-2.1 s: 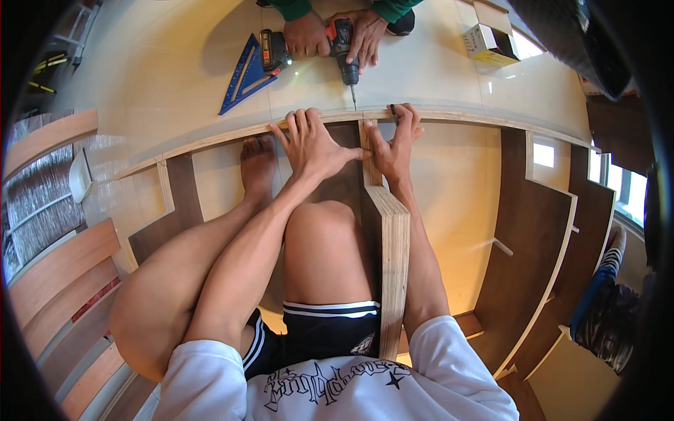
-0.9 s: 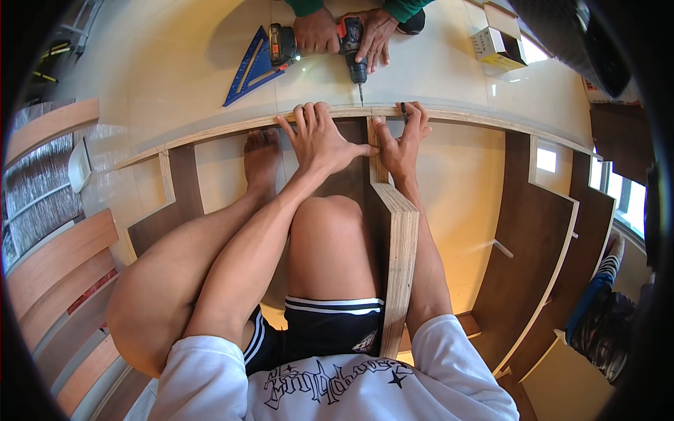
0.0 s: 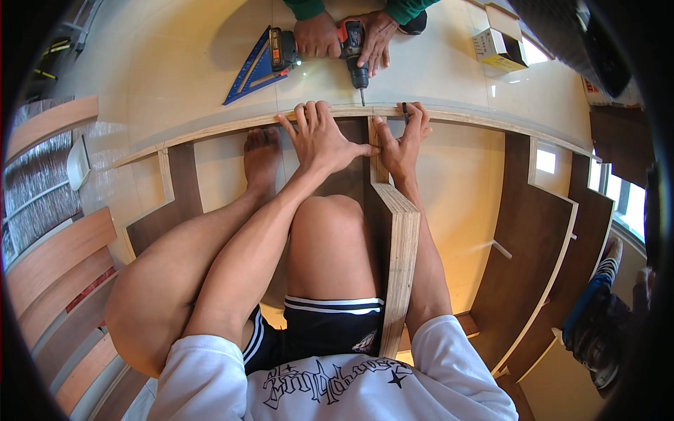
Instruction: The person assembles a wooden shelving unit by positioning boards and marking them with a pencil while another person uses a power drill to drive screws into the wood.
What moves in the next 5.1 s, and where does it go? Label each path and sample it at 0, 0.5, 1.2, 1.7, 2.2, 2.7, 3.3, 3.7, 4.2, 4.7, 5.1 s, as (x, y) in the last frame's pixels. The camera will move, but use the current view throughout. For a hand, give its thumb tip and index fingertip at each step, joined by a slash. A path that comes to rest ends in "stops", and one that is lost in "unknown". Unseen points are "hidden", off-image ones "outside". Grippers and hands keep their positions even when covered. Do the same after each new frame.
black marking pen: (404, 108) (403, 108) (404, 108) (401, 107) (403, 108) (400, 108) (403, 109) (399, 108) (449, 253) (394, 283) (389, 282)
left hand: (373, 150)/(321, 107) (371, 151)/(320, 107) (372, 150)/(320, 106) (372, 148)/(319, 106) (374, 149)/(321, 108) (373, 150)/(320, 107) (373, 150)/(319, 107) (373, 151)/(317, 107) (369, 151)/(342, 93) (371, 150)/(360, 100) (371, 149)/(360, 99)
right hand: (378, 120)/(402, 107) (378, 120)/(401, 106) (378, 119)/(401, 106) (379, 119)/(401, 107) (380, 119)/(401, 107) (379, 119)/(401, 107) (379, 118)/(401, 107) (379, 118)/(399, 105) (414, 273)/(438, 233) (378, 283)/(413, 264) (378, 282)/(411, 264)

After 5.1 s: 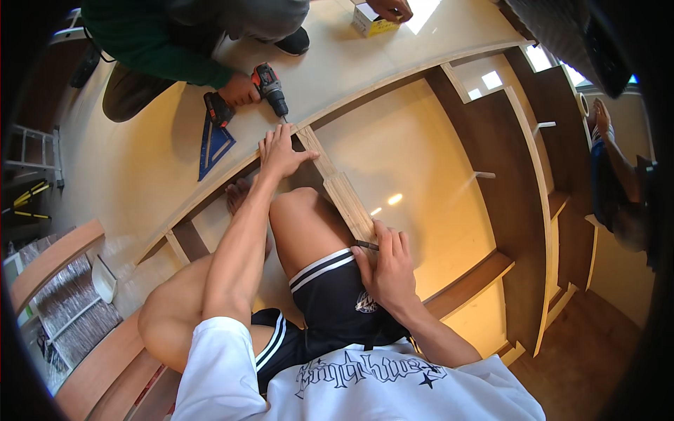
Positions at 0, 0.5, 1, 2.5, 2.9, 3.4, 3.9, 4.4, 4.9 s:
black marking pen: (368, 245) (363, 243) (354, 248) (389, 238) (415, 293) (403, 283) (403, 289) stops
left hand: (317, 157)/(290, 125) (312, 154)/(285, 122) (304, 163)/(282, 124) (319, 146)/(311, 124) (312, 142)/(294, 121) (306, 138)/(288, 122) (313, 149)/(270, 125) (311, 146)/(275, 129) (310, 144)/(270, 129)
right hand: (359, 250)/(377, 222) (356, 248)/(376, 221) (353, 255)/(373, 224) (369, 239)/(387, 221) (399, 300)/(424, 288) (393, 298)/(415, 290) (391, 299)/(410, 291) (384, 295)/(403, 288) (387, 298)/(404, 286)

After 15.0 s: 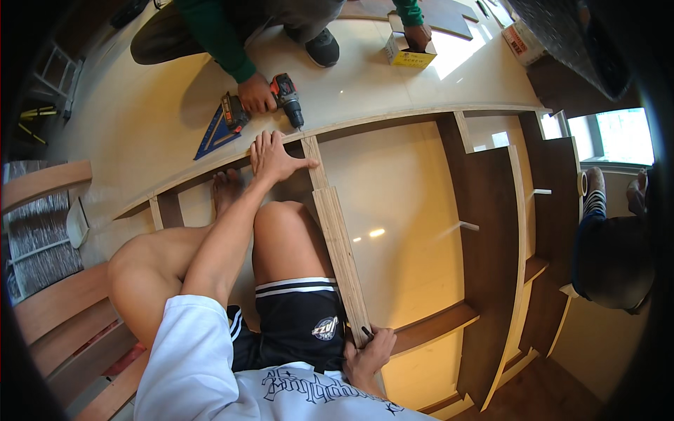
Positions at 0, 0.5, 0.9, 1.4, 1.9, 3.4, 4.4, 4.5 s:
black marking pen: (368, 333) (359, 278) (348, 215) (325, 161) (324, 155) stops
right hand: (351, 339)/(370, 328) (348, 335)/(371, 325) (323, 245)/(356, 223) (306, 202)/(327, 182) (309, 202)/(326, 182) (312, 200)/(328, 178) (307, 200)/(322, 175) (307, 200)/(322, 175)

